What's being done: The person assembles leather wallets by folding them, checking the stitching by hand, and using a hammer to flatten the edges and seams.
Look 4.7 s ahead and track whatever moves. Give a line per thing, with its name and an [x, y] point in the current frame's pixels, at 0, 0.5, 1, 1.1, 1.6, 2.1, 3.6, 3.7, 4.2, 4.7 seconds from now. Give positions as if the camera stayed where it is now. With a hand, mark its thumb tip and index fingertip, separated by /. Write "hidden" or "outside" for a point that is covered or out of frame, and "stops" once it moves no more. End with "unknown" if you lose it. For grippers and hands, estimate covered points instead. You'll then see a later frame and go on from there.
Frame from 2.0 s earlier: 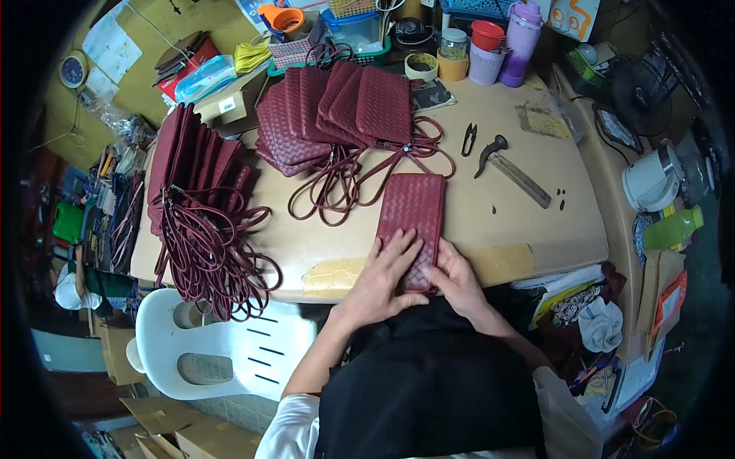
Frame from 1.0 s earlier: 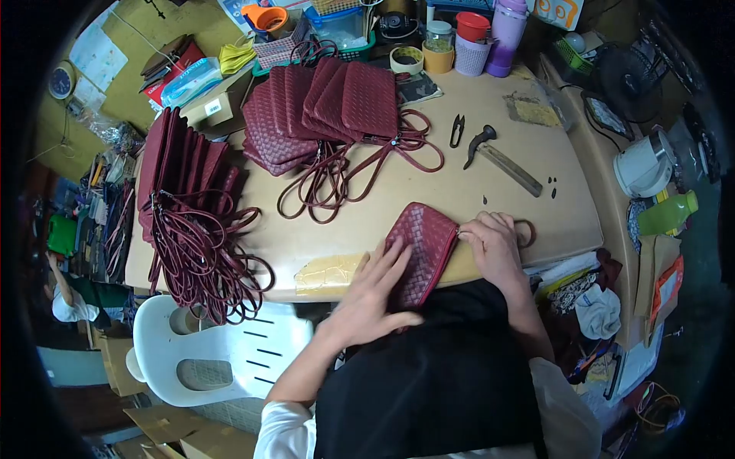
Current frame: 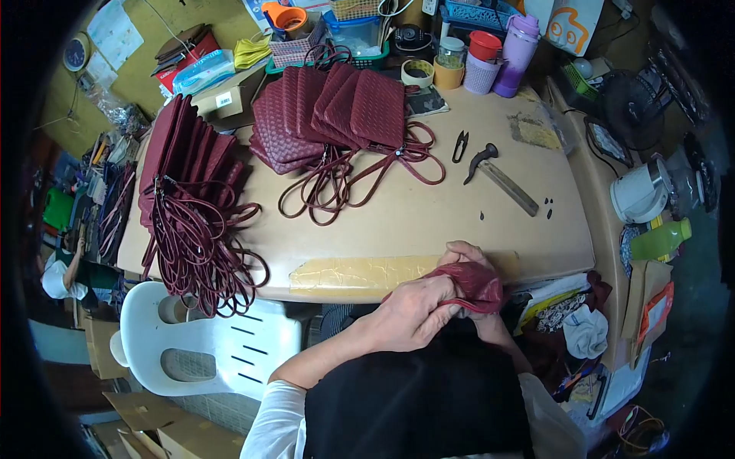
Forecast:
burgundy woven leather wallet with wrist strap: [464, 289] [473, 303] [466, 286] [471, 290] [451, 303] [412, 252] [394, 239] [395, 235] [394, 239] [402, 229]
left hand: [456, 307]/[445, 305] [462, 324]/[449, 310] [476, 328]/[469, 314] [459, 298]/[452, 282] [436, 264]/[429, 270] [387, 214]/[389, 218] [369, 194]/[369, 199] [366, 192]/[370, 195] [363, 191]/[369, 196] [387, 201]/[380, 212]
right hand: [459, 277]/[446, 247] [451, 286]/[448, 266] [461, 245]/[459, 232] [457, 244]/[456, 233] [428, 263]/[433, 251] [393, 218]/[393, 201] [342, 214]/[324, 202] [334, 216]/[315, 206] [341, 216]/[320, 209] [386, 203]/[361, 196]

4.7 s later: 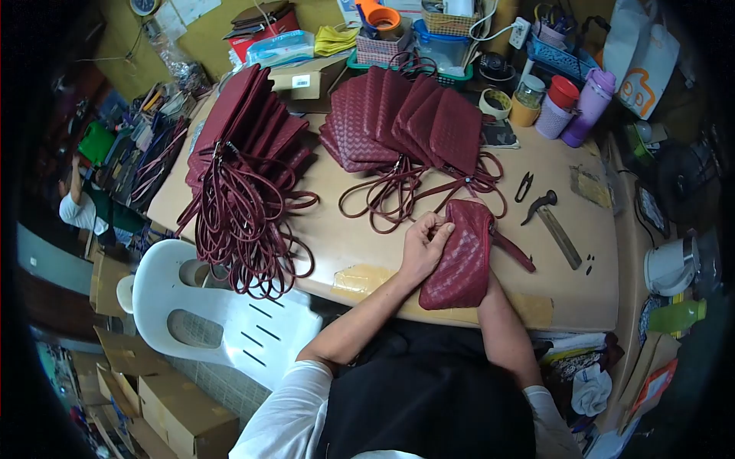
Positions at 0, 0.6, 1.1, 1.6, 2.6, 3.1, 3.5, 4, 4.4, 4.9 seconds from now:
burgundy woven leather wallet with wrist strap: [462, 256] [490, 256] [433, 271] [427, 278] [421, 250] [434, 300] [449, 272] stops
hammer with wooden handle: [556, 229] [556, 229] [556, 229] [556, 229] [556, 229] [556, 229] [556, 229] [547, 244] [523, 270] [542, 277]
left hand: [452, 226]/[443, 235] [453, 283]/[477, 258] [425, 226]/[425, 204] [420, 218]/[413, 234] [434, 322]/[432, 253] [406, 316]/[423, 307] [376, 283]/[399, 273] [462, 317]/[477, 281] [461, 316]/[475, 280] [459, 312]/[473, 287]
right hand: [456, 229]/[432, 216] [501, 225]/[467, 214] [457, 254]/[448, 215] [452, 253]/[441, 233] [451, 293]/[454, 271] [480, 295]/[481, 291] [542, 305]/[548, 283] [543, 237]/[548, 235] [522, 265]/[530, 255] [531, 276]/[540, 267]

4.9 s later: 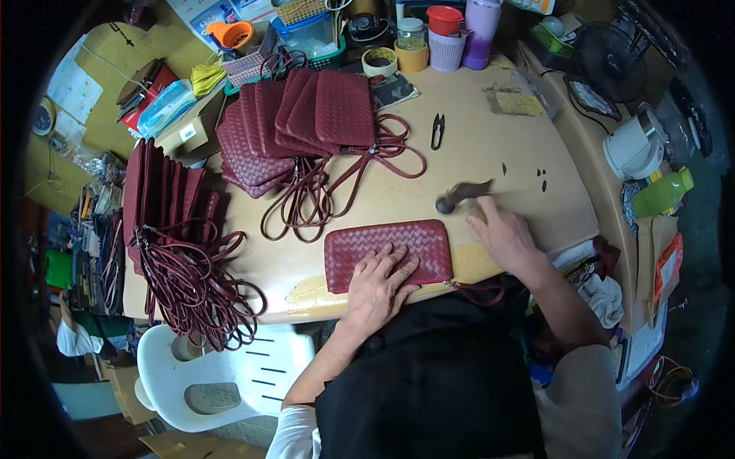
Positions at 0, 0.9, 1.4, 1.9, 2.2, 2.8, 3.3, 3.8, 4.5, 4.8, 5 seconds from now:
burgundy woven leather wallet with wrist strap: [388, 256] [419, 252] [420, 252] [421, 251] [418, 251] [403, 204] [65, 169] [136, 200] stops
burgundy woven leather wallet with wrist strap: [345, 108] [345, 108] [345, 108] [345, 108] [345, 108] [345, 108] [345, 108] [345, 108] [343, 108] [347, 113] [374, 113]
hammer with wooden handle: [487, 218] [395, 183] [426, 205] [506, 233] [484, 172] [460, 162] [460, 162] [462, 155] [478, 149] stops
left hand: [414, 288]/[417, 258] [396, 283]/[396, 266] [399, 284]/[397, 268] [397, 284]/[395, 267] [379, 275]/[351, 246] [415, 287]/[377, 237] [80, 236]/[63, 209] [169, 197]/[153, 173] [348, 124]/[323, 104] [343, 112]/[319, 101] [339, 123]/[343, 113]
right hand: [474, 223]/[481, 208] [384, 205]/[385, 185] [411, 212]/[413, 192] [500, 223]/[506, 209] [468, 160]/[475, 159] [424, 163]/[406, 155] [396, 209]/[394, 211] [472, 179]/[466, 164] [483, 174]/[474, 158] [480, 173]/[477, 161] [483, 172]/[491, 155]

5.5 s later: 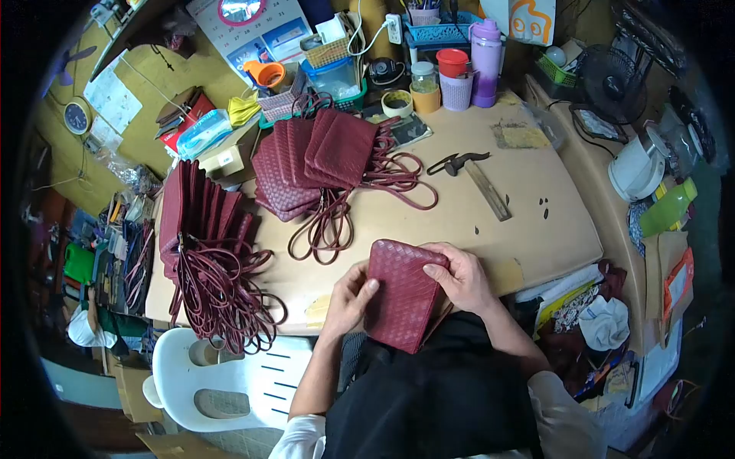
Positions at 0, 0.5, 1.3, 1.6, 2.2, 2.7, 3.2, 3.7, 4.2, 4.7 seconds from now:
burgundy woven leather wallet with wrist strap: [404, 294] [405, 304] [366, 309] [401, 297] [424, 288] [425, 288] [421, 288] [412, 282] [420, 287] [422, 294]
hammer with wooden handle: [483, 185] [483, 185] [483, 185] [477, 182] [449, 234] [436, 223] [472, 213] stops
left hand: [376, 278]/[381, 268] [392, 265]/[394, 267] [300, 278]/[308, 280] [379, 245]/[377, 243] [414, 294]/[408, 264] [409, 290]/[397, 262] [364, 278]/[364, 264] [380, 279]/[371, 266] [407, 279]/[388, 241] [425, 286]/[410, 249]
right hand: [427, 263]/[424, 249] [421, 266]/[421, 268] [456, 285]/[454, 282] [469, 188]/[478, 167] [438, 241]/[439, 235] [422, 231]/[426, 214] [422, 222]/[421, 202] [353, 222]/[379, 233] [422, 186]/[407, 227] [400, 256]/[397, 238]

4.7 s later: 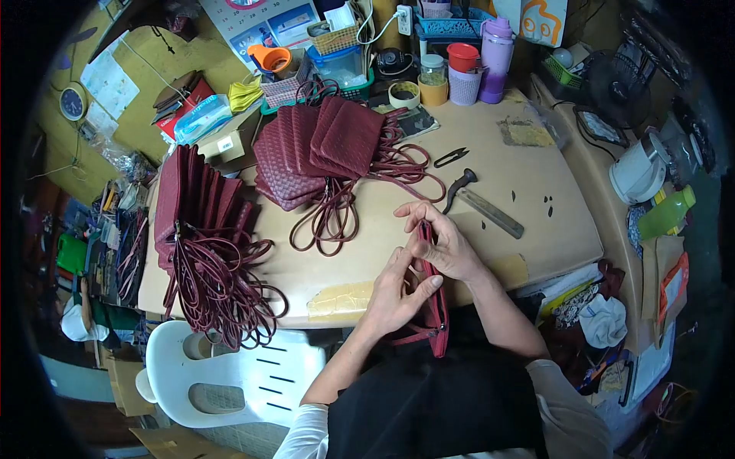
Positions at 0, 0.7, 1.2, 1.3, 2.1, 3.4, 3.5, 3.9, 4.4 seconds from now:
burgundy woven leather wallet with wrist strap: [433, 288] [415, 294] [418, 291] [424, 296] [442, 284] [438, 290] [434, 282] [427, 283] [436, 266]
left hand: [437, 280]/[421, 242] [402, 249]/[402, 234] [404, 260]/[403, 232] [409, 267]/[409, 234] [462, 323]/[485, 282] [410, 254]/[412, 263] [411, 251]/[408, 248] [432, 284]/[405, 231] [447, 298]/[457, 246]
right hand: [418, 248]/[410, 230] [416, 238]/[416, 234] [423, 240]/[421, 226] [420, 254]/[410, 231] [431, 245]/[414, 243] [423, 243]/[415, 245] [423, 236]/[415, 240] [417, 234]/[411, 232] [428, 227]/[418, 224]

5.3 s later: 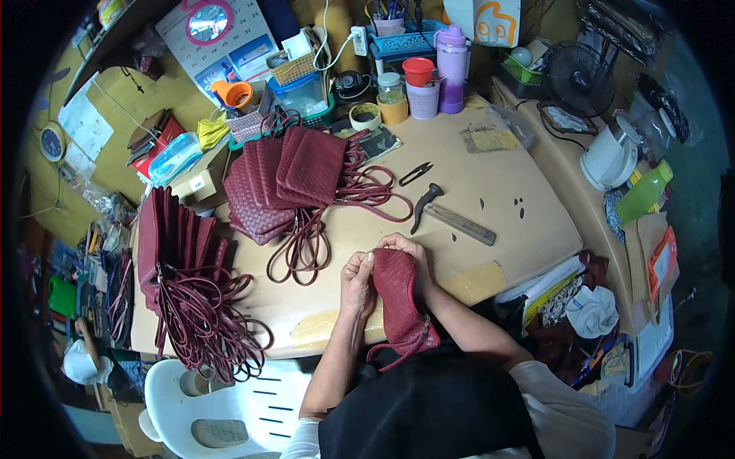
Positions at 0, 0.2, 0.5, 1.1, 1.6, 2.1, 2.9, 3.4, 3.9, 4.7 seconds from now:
burgundy woven leather wallet with wrist strap: [400, 301] [398, 303] [397, 303] [400, 296] [396, 306] [372, 290] [361, 286] [392, 292] [376, 299] [380, 299]
left hand: [368, 254]/[372, 261] [365, 256]/[369, 263] [370, 255]/[375, 262] [373, 259]/[376, 266] [357, 260]/[362, 264] [345, 261]/[333, 238] [392, 346]/[375, 298] [365, 345]/[379, 318] [429, 324]/[429, 285] [435, 309]/[442, 291]
right hand: [384, 253]/[381, 249] [380, 259]/[375, 254] [379, 262]/[379, 250] [382, 250]/[386, 253] [387, 259]/[386, 268] [401, 317]/[403, 296] [388, 303]/[388, 300] [452, 229]/[454, 228] [454, 210]/[458, 195] [443, 234]/[443, 220]

